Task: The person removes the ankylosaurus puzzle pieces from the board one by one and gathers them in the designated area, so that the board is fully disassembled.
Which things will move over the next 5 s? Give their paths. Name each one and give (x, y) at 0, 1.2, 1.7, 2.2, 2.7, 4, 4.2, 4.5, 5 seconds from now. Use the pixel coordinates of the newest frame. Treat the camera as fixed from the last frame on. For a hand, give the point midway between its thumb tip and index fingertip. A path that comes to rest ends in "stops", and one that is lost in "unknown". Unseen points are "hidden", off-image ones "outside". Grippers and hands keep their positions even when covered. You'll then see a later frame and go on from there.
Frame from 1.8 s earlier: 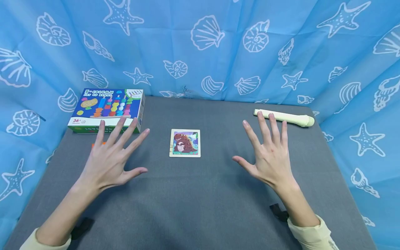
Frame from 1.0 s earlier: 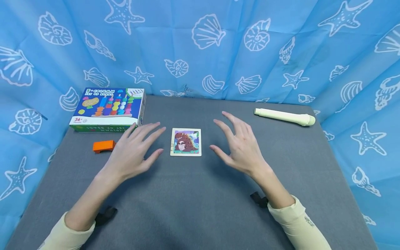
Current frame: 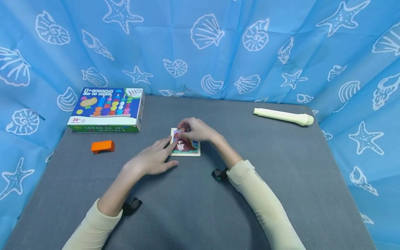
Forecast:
purple and brown corner puzzle piece: (178, 134) (178, 134) (177, 134) (178, 133) (179, 129) (204, 125) (208, 125) stops
right hand: (181, 133) (182, 135) (182, 134) (181, 133) (182, 134) (208, 123) (213, 124) stops

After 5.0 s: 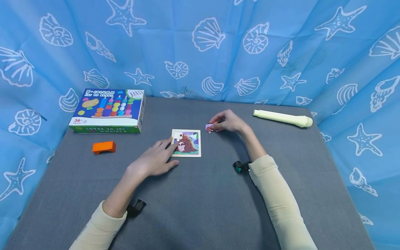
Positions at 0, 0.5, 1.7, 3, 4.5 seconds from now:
purple and brown edge puzzle piece: (186, 135) (186, 135) (185, 135) (188, 132) (222, 129)
right hand: (215, 126) (211, 126) (185, 135) (193, 132) (227, 127)

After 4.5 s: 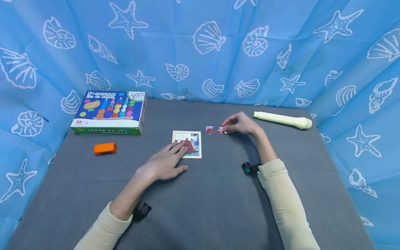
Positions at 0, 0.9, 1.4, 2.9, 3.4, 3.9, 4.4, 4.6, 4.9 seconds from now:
purple, green and white corner puzzle piece: (195, 138) (195, 138) (195, 138) (194, 138) (195, 137) (211, 135) (231, 132) (234, 131) (236, 131)
right hand: (227, 128) (226, 127) (210, 131) (198, 138) (200, 135) (216, 131) (236, 128) (239, 129) (239, 129)

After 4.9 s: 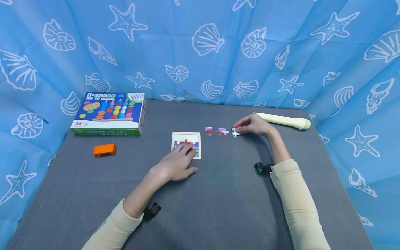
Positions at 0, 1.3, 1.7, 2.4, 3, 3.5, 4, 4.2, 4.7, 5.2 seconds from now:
blue and brown dinosaur-face puzzle piece: (177, 144) (177, 144) (177, 144) (179, 146) (179, 146) (179, 145) (190, 145) (200, 144) (211, 143) (210, 143)
left hand: (201, 159) (199, 159) (195, 163) (190, 165) stops
right hand: (239, 129) (219, 131) (199, 135) (181, 141) (180, 143) (182, 142) (196, 141) (204, 140) (215, 140) (214, 139)

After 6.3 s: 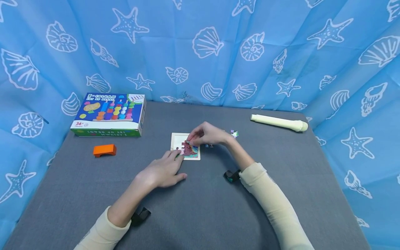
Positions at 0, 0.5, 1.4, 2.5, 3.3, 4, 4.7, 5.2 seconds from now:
brown center puzzle piece: (186, 146) (187, 146) (188, 145) (218, 143) (223, 144) stops
left hand: (189, 165) (193, 167) (194, 168) (194, 168) (194, 168) (194, 168) (195, 167) (199, 170)
right hand: (193, 143) (190, 143) (193, 143) (224, 139) (229, 141) (221, 141) (199, 144) (195, 145)

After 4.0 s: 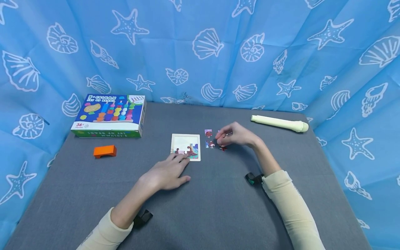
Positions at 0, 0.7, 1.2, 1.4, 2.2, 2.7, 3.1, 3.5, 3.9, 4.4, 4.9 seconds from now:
blue and brown edge puzzle piece: (194, 147) (195, 148) (195, 148) (195, 148) (194, 148) (203, 149) (219, 148) (232, 146) (236, 146) stops
right hand: (221, 141) (199, 145) (195, 146) (195, 146) (198, 145) (208, 146) (225, 145) (238, 143) (242, 143) (242, 142) (233, 141)

